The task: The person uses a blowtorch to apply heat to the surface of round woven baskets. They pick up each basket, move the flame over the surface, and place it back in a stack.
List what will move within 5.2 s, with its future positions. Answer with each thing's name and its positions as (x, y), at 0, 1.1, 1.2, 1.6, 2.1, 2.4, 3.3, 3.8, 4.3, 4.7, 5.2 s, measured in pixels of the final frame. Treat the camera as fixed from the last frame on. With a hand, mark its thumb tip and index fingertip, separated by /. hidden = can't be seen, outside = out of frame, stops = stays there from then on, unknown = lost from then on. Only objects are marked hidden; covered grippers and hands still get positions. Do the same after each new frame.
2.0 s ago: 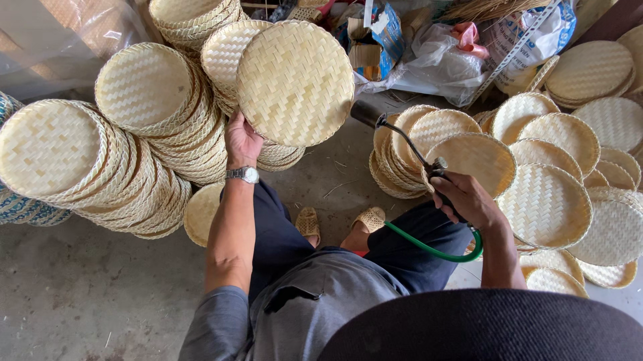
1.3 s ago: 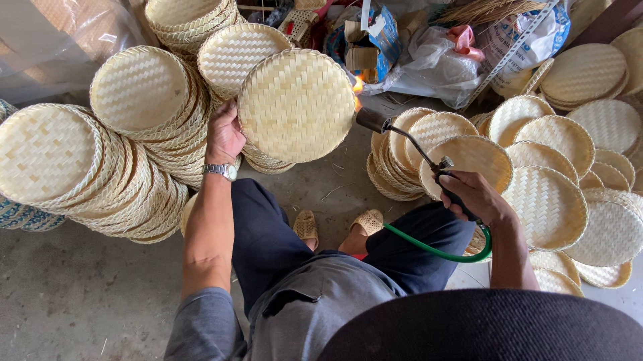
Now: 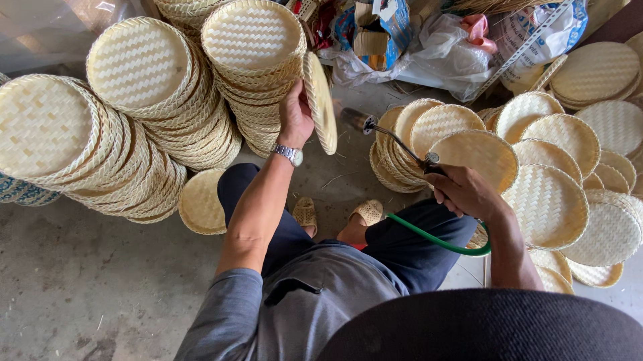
blowtorch with green hose: (410, 152) (405, 149) (417, 141) (448, 127) (428, 133) (450, 144) (434, 140) (496, 154) (483, 160) (487, 159) (421, 143)
round woven basket: (320, 102) (332, 105) (324, 97) (202, 134) (203, 209) (204, 197) (202, 204) stops
round woven basket: (471, 163) (471, 163) (471, 163) (471, 163) (471, 163) (471, 163) (471, 163) (471, 163) (464, 169) (447, 147) (345, 42)
left hand: (294, 82)/(311, 79) (301, 91)/(305, 85) (291, 90)/(297, 83) (183, 173)/(183, 156) (223, 235)/(227, 229) (223, 225)/(224, 220) (236, 164)/(228, 151) (411, 171)/(409, 160) (439, 182)/(434, 188) (419, 161)/(416, 161) (329, 87)/(323, 85)
right hand: (427, 177)/(437, 198) (428, 167)/(431, 187) (435, 167)/(434, 185) (453, 157)/(445, 160) (436, 168)/(434, 168) (427, 186)/(430, 187) (432, 167)/(428, 165) (483, 179)/(474, 175) (473, 188)/(460, 197) (476, 186)/(465, 188) (424, 171)/(423, 185)

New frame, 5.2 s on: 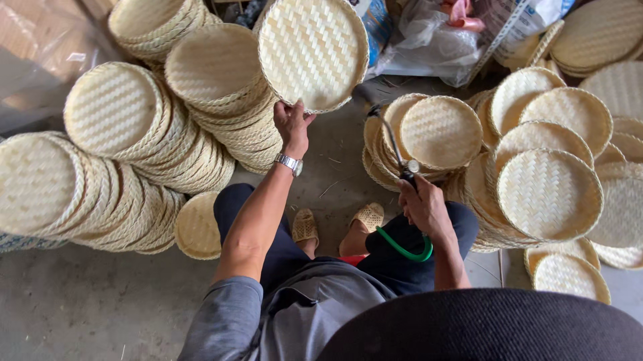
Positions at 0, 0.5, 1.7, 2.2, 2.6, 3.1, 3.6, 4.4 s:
blowtorch with green hose: (396, 150) (337, 147) (298, 129) (303, 122) (309, 124) (313, 118) (322, 115) (320, 120)
round woven basket: (313, 52) (232, 57) (167, 98) (179, 96) (195, 104) (206, 110) (222, 113) (248, 113)
left hand: (301, 103)/(295, 101) (224, 114)/(220, 120) (138, 149)/(134, 143) (144, 149)/(140, 141) (152, 149)/(149, 143) (159, 148)/(151, 144) (172, 144)/(164, 142) (208, 143)/(201, 142)
right hand: (403, 180)/(404, 194) (350, 178)/(359, 186) (317, 159)/(327, 166) (324, 150)/(333, 163) (328, 144)/(341, 163) (333, 138)/(346, 160) (341, 137)/(349, 155) (340, 144)/(349, 163)

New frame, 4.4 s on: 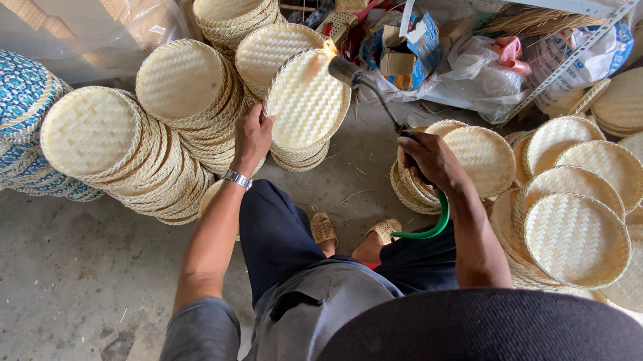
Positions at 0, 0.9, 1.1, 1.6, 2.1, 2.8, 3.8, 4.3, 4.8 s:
blowtorch with green hose: (389, 113) (396, 139) (385, 162) (364, 156) (388, 163) (403, 122) (401, 113) (358, 163) (353, 153)
round woven basket: (307, 100) (320, 99) (318, 91) (320, 98) (312, 109) (331, 129) (342, 157) (266, 88) (257, 94)
left hand: (273, 118)/(266, 116) (283, 124)/(280, 123) (282, 123)/(280, 124) (295, 137)/(293, 138) (291, 149)/(289, 154) (325, 177)/(323, 170) (299, 172)/(300, 161) (263, 143)/(253, 138) (262, 148)/(249, 144)
right hand: (404, 139)/(407, 158) (404, 166)/(406, 185) (399, 185)/(401, 203) (379, 178)/(383, 193) (399, 190)/(404, 205) (380, 155)/(391, 162) (402, 145)/(408, 150) (376, 194)/(379, 188) (368, 180)/(373, 174)

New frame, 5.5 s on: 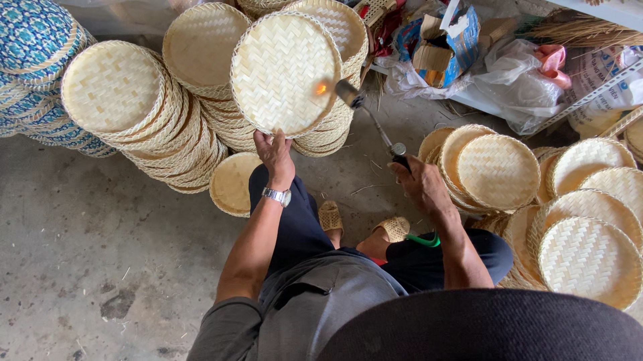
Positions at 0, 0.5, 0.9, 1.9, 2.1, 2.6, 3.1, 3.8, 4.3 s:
blowtorch with green hose: (383, 134) (381, 141) (393, 134) (410, 126) (412, 137) (415, 125) (420, 139) (404, 137) (362, 127)
round woven basket: (286, 74) (274, 72) (285, 75) (298, 85) (299, 87) (304, 91) (299, 100) (294, 100) (265, 104)
left hand: (280, 131)/(270, 126) (264, 129)/(254, 121) (256, 124)/(251, 113) (249, 102)/(242, 91) (247, 99)/(242, 87) (253, 89)/(251, 72) (253, 74)/(257, 59) (300, 70)/(299, 49) (252, 93)/(252, 74)
right hand: (392, 167)/(394, 168) (397, 166)/(401, 177) (408, 162)/(412, 178) (423, 161)/(423, 182) (425, 162)/(426, 182) (428, 152)/(428, 175) (436, 172)/(436, 194) (422, 165)/(423, 187) (383, 150)/(387, 171)

